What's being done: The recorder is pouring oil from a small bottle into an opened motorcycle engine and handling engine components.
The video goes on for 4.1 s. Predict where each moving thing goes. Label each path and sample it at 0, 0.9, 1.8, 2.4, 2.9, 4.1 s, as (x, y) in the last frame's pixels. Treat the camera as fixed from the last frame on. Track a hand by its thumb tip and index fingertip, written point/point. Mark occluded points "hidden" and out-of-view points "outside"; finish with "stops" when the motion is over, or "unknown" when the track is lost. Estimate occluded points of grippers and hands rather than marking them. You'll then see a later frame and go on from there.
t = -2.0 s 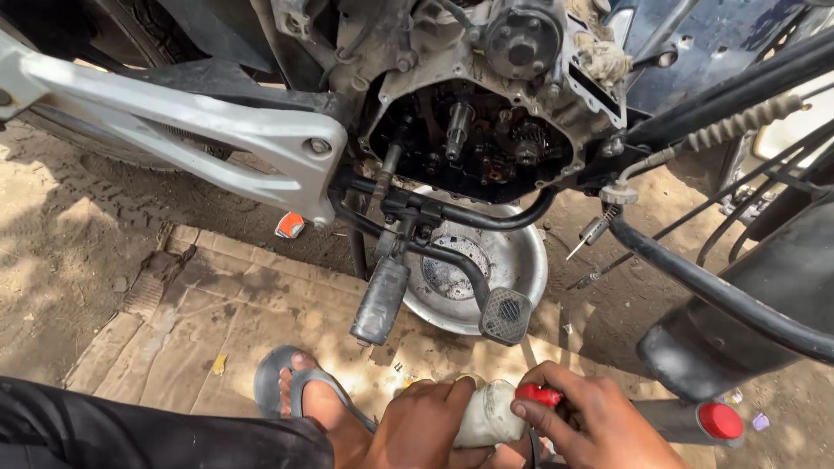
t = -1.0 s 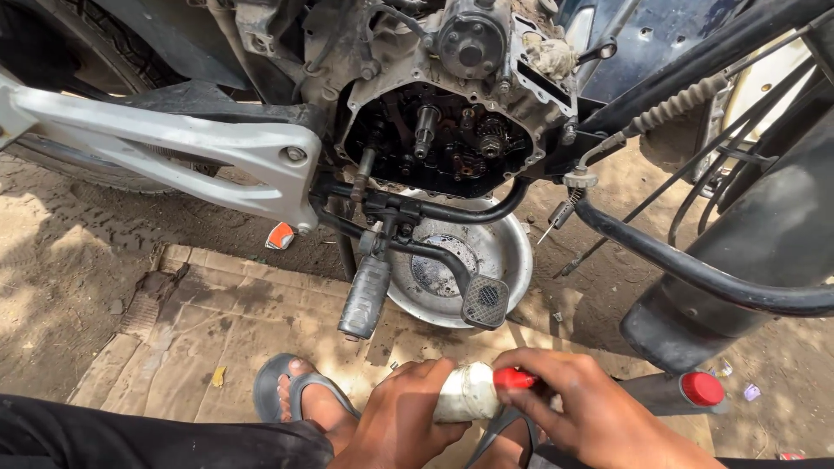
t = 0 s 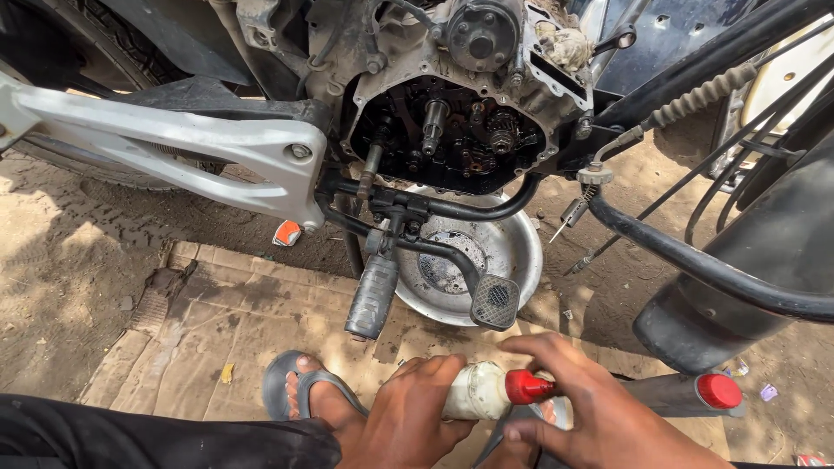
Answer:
small white plastic bottle: (469, 392) (431, 382) (440, 379) (442, 377) (447, 375) (452, 366)
red nozzle cap: (526, 387) (490, 385) (478, 394) (481, 391) (492, 385) (496, 368)
stained yellowish squeeze bottle: hidden (465, 394) (465, 394) (465, 394) (465, 394) (487, 387)
left hand: (466, 430)/(460, 369) (445, 412)/(436, 363) (447, 399)/(440, 352) (454, 402)/(440, 355) (458, 399)/(443, 351) (461, 392)/(453, 342)
right hand: (513, 425)/(498, 366) (499, 402)/(486, 385) (488, 401)/(475, 390) (471, 403)/(476, 373) (474, 391)/(505, 384) (476, 409)/(486, 363)

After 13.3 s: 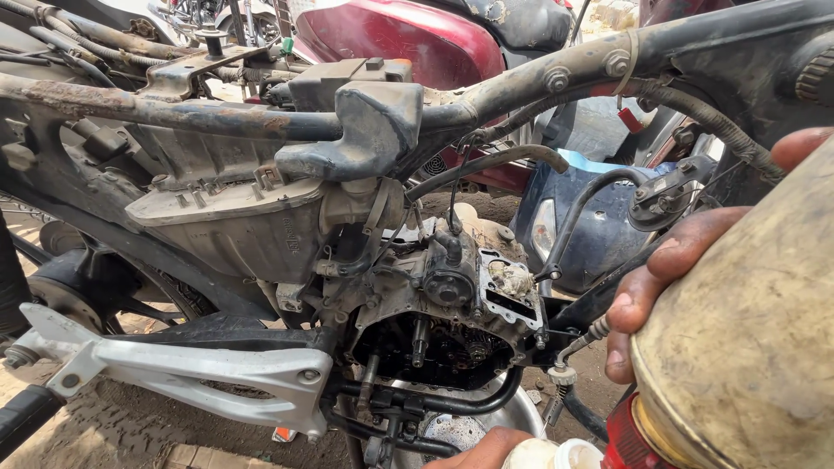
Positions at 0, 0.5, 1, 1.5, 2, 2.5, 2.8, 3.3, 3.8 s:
red nozzle cap: (631, 440) (641, 444) (647, 453) (646, 455) (636, 462) (632, 462) (631, 464) (628, 456) (643, 433)
stained yellowish squeeze bottle: (753, 332) (761, 332) (766, 340) (766, 335) (752, 343) (745, 342) (742, 346) (737, 336) (749, 318)
right hand: (786, 220)/(669, 257) (801, 229)/(683, 251) (806, 222)/(685, 256) (784, 168)/(680, 255) (763, 192)/(665, 274) (759, 201)/(653, 271) (755, 193)/(652, 275) (747, 191)/(644, 275) (779, 254)/(675, 268)

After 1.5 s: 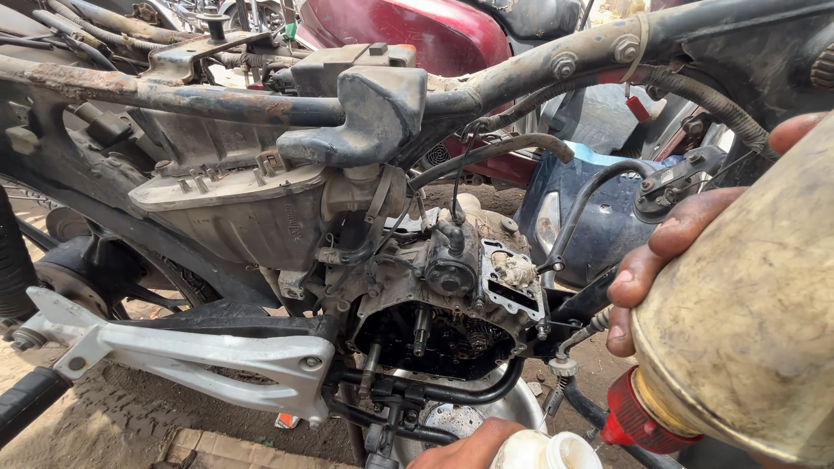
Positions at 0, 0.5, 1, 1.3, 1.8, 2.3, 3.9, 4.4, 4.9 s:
small white plastic bottle: (538, 455) (544, 452) (542, 452) (545, 451) (543, 451) (542, 453) (552, 452) (556, 453) (559, 451)
red nozzle cap: (636, 418) (627, 426) (624, 425) (623, 428) (620, 421) (637, 407) hidden hidden (646, 400)
stained yellowish squeeze bottle: (749, 304) (736, 313) (730, 312) (727, 315) (724, 307) (739, 296) hidden hidden (733, 289)
left hand: (533, 468)/(529, 432) (538, 461)/(531, 427) (530, 457)/(530, 427) (532, 457)/(533, 424) (531, 465)/(530, 423) (531, 468)/(530, 427) (542, 466)/(538, 422) stops
right hand: (769, 148)/(669, 229) (750, 171)/(655, 248) (746, 180)/(644, 245) (743, 173)/(643, 250) (736, 171)/(636, 250) (767, 232)/(670, 250) unknown

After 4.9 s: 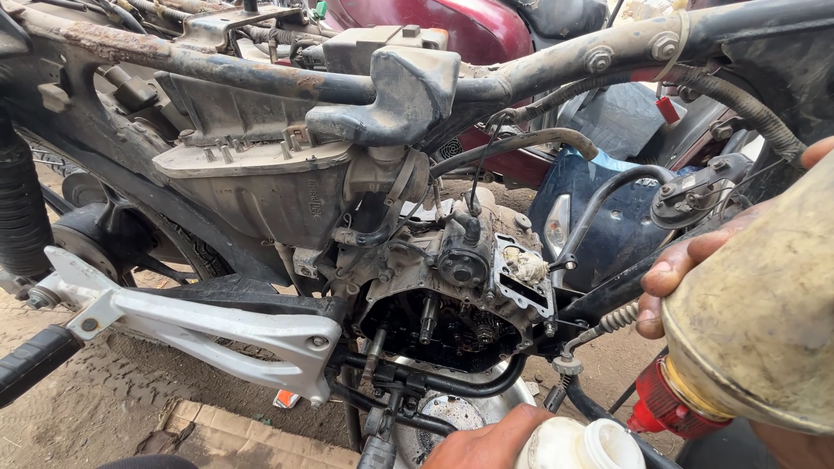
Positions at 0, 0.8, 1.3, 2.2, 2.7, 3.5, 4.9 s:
red nozzle cap: (663, 405) (652, 388) (650, 387) (651, 381) (646, 383) stops
stained yellowish squeeze bottle: (766, 302) (756, 282) (751, 275) (747, 269) (743, 264) (739, 258) (744, 255)
left hand: (554, 463)/(550, 413) (553, 460)/(549, 408) (548, 462)/(546, 405) (547, 458)/(543, 400) (545, 455)/(541, 399) stops
right hand: outside/(827, 241) (818, 232)/(776, 158) (812, 213)/(759, 159) (813, 207)/(756, 160) (809, 220)/(736, 166) (818, 226)/(751, 152) (828, 229)/(752, 154)

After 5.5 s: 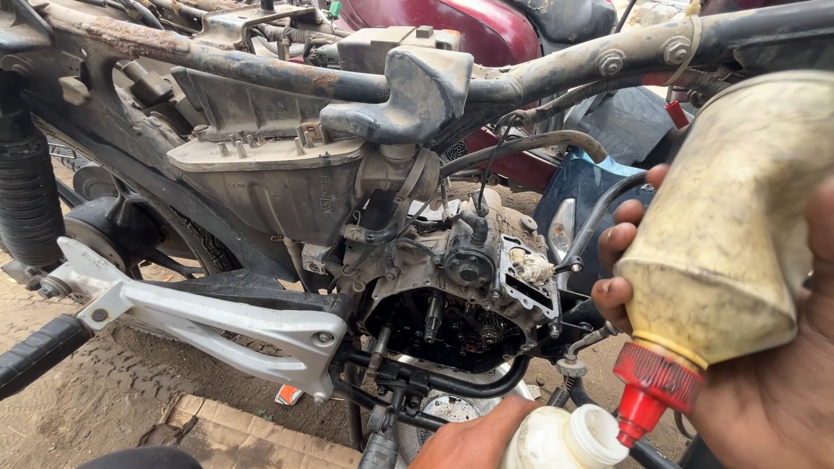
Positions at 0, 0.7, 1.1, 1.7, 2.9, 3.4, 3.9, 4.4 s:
small white plastic bottle: (558, 442) (508, 453) (525, 450) (524, 447) (528, 448) stops
red nozzle cap: (650, 387) (636, 361) (634, 348) (645, 347) (615, 377) (610, 366) (603, 373) (602, 372)
stained yellowish squeeze bottle: (727, 221) (622, 280) (610, 285) (623, 278) (660, 274) (642, 273) stops
left hand: (541, 460)/(538, 400) (491, 465)/(492, 432) (509, 460)/(509, 433) (507, 458)/(508, 431) (513, 463)/(512, 424) (512, 465)/(509, 418) stops
right hand: (831, 191)/(667, 184) (665, 253)/(586, 251) (651, 258)/(576, 257) (677, 252)/(591, 249) (705, 247)/(610, 248) (682, 247)/(603, 246) (683, 246)/(598, 248) (679, 245)/(596, 248)

